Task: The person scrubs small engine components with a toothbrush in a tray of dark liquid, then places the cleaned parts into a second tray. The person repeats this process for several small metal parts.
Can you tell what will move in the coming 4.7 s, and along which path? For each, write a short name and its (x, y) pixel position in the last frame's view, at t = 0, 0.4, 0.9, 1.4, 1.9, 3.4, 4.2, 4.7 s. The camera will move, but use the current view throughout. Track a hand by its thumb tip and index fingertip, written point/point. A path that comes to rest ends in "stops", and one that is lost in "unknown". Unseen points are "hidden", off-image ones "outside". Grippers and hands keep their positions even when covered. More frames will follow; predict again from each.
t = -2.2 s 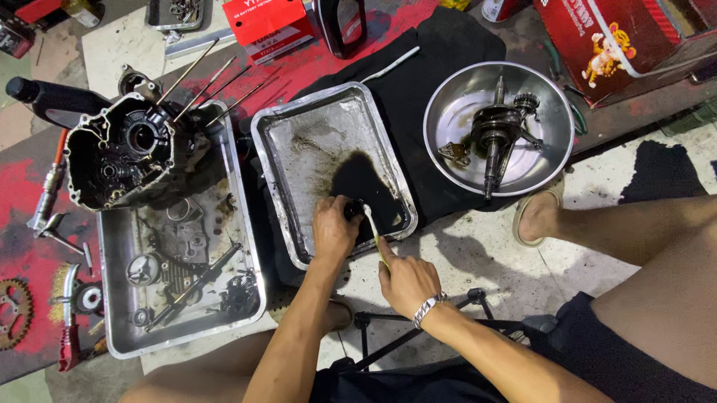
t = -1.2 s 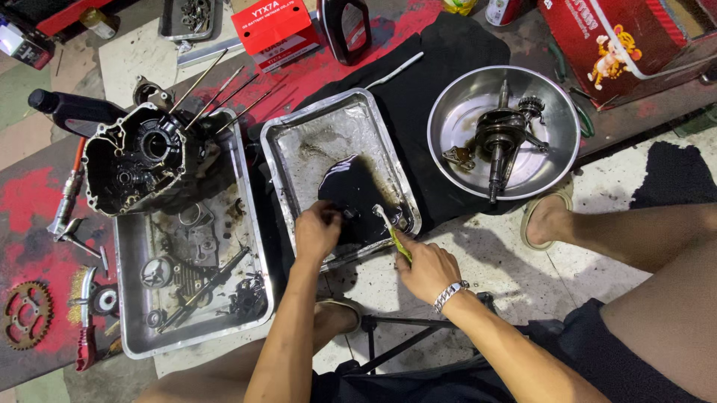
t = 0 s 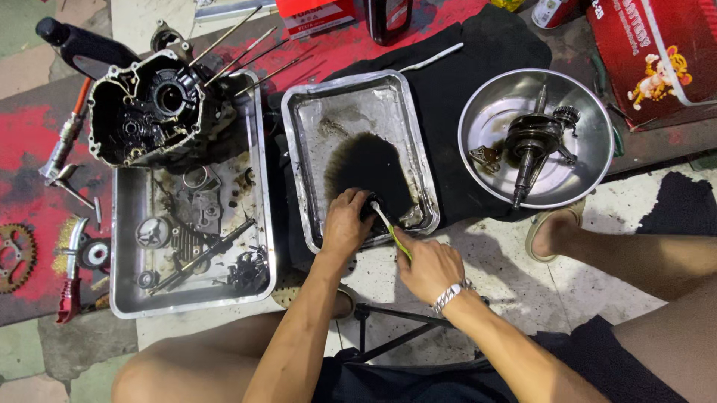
green and white toothbrush: (391, 229) (390, 230) (392, 219) (405, 212) (393, 225) (411, 231) (403, 224) (401, 219)
right hand: (403, 255)/(398, 228) (400, 251)/(393, 225) (421, 252)/(402, 215) (440, 234)/(412, 208) (399, 236)/(394, 228) (431, 256)/(417, 226) (415, 250)/(409, 222) (410, 241)/(407, 215)

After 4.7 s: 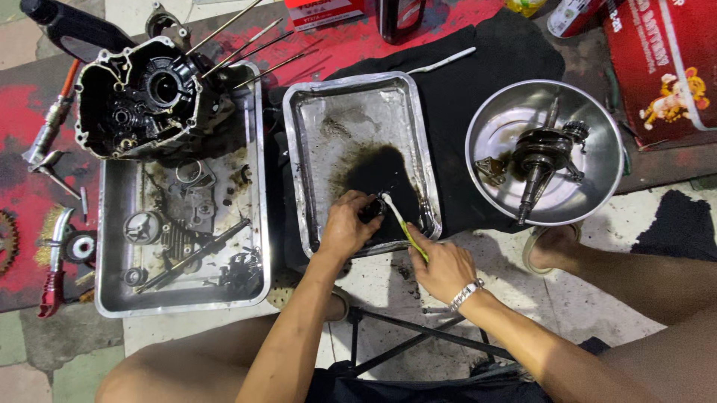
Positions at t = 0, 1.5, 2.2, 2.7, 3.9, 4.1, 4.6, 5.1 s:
green and white toothbrush: (403, 225) (398, 229) (414, 227) (418, 224) (397, 224) (400, 227) (398, 232) (390, 225)
right hand: (412, 249)/(410, 221) (410, 260)/(407, 228) (427, 252)/(422, 225) (428, 250)/(424, 220) (408, 255)/(408, 226) (409, 256)/(410, 227) (405, 266)/(406, 227) (397, 256)/(399, 223)

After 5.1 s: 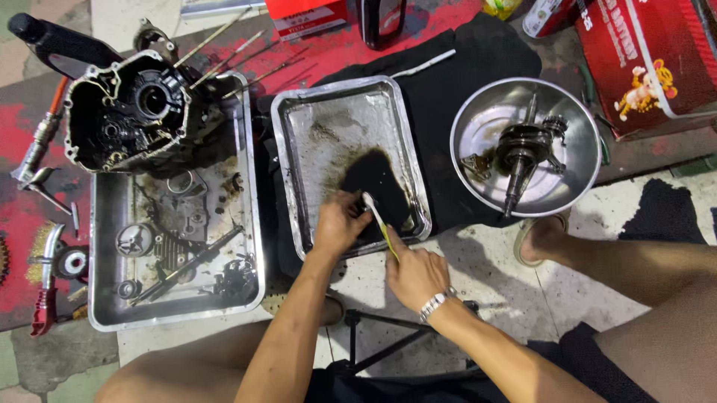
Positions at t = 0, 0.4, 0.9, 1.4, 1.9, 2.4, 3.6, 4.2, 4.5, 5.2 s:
green and white toothbrush: (382, 226) (384, 222) (389, 223) (395, 245) (410, 235) (409, 231) (404, 237) (396, 233) (400, 232) (384, 234)
small round black gear: (360, 207) (362, 205) (363, 205) (354, 203) (365, 198) (368, 197) (347, 208) (463, 172) (480, 179) (480, 179)
left hand: (370, 215)/(360, 193) (370, 216)/(361, 195) (371, 215)/(362, 195) (363, 214)/(353, 192) (365, 215)/(360, 187) (367, 211)/(364, 185) (355, 223)/(339, 196) (476, 182)/(456, 169) (337, 204)/(328, 194) (240, 273)/(236, 267)
right hand: (390, 256)/(390, 223) (389, 247)/(391, 219) (397, 255)/(399, 223) (411, 277)/(408, 247) (426, 260)/(419, 232) (422, 255)/(417, 228) (419, 261)/(414, 233) (417, 264)/(424, 261) (415, 259)/(411, 234) (397, 255)/(395, 230)

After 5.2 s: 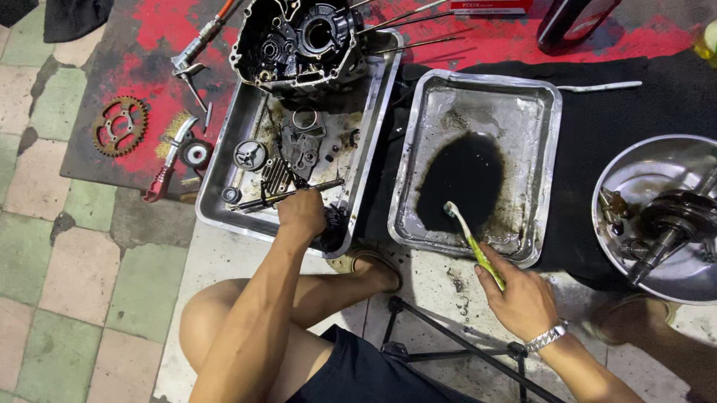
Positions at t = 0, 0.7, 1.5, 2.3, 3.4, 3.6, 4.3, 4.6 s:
green and white toothbrush: (473, 243) (483, 245) (497, 243) (492, 243) (462, 230) (459, 235) stops
small oily metal engine part: (326, 215) (346, 200) (453, 210) (442, 194) (440, 204) (439, 203) (444, 198) (443, 194)
left hand: (316, 217)/(313, 210) (337, 206)/(338, 199) (439, 222)/(440, 209) (433, 207)/(433, 193) (441, 212)/(438, 205) stops
right hand: (479, 270)/(484, 244) (488, 270)/(492, 246) (497, 270)/(505, 246) (494, 269)/(503, 243) (466, 261)/(472, 235) (461, 264)/(468, 235) stops

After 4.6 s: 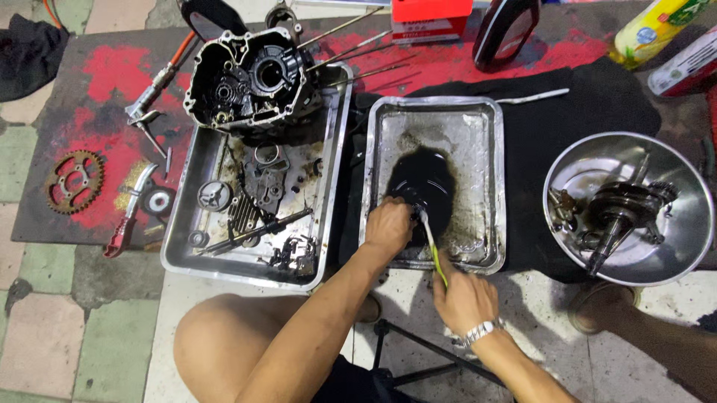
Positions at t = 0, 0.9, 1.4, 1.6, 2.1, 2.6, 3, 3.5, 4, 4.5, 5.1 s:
green and white toothbrush: (434, 247) (430, 237) (453, 249) (437, 241) (435, 255) (451, 255) (434, 237) (433, 250) (431, 238) stops
small oily metal engine part: (412, 208) (410, 211) (414, 217) (413, 214) (415, 216) (422, 220) (418, 214) (417, 216) (413, 213) (417, 212) (419, 211)
right hand: (439, 276)/(442, 248) (436, 269)/(440, 245) (454, 274)/(462, 251) (441, 265)/(443, 244) (439, 287)/(443, 259) (454, 281)/(461, 257) (437, 260)/(443, 237) (436, 284)/(443, 250) (434, 263)/(439, 238) (438, 265)/(446, 243) (433, 271)/(440, 249)

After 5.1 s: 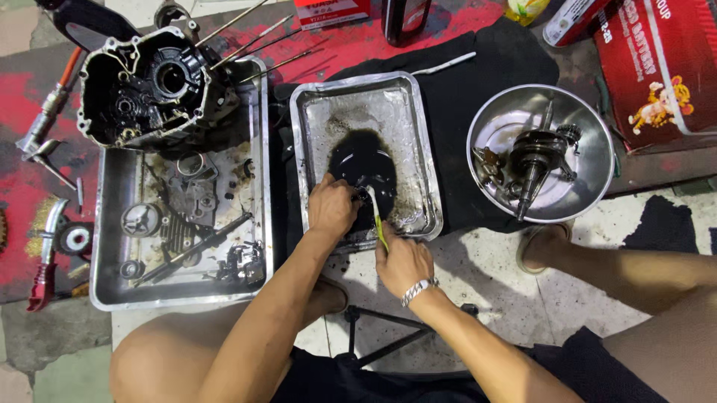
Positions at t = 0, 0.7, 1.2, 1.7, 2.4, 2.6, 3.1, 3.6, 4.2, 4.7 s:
green and white toothbrush: (378, 219) (390, 224) (383, 218) (383, 225) (389, 226) (382, 221) (387, 230) (395, 224) (377, 221) (381, 230)
right hand: (381, 251)/(384, 229) (394, 249)/(399, 225) (393, 245)/(392, 223) (390, 247)/(389, 223) (398, 249)/(395, 226) (390, 247)/(391, 225) (396, 255)/(396, 230) (401, 249)/(405, 228) (380, 249)/(385, 224) (386, 259)/(391, 229)

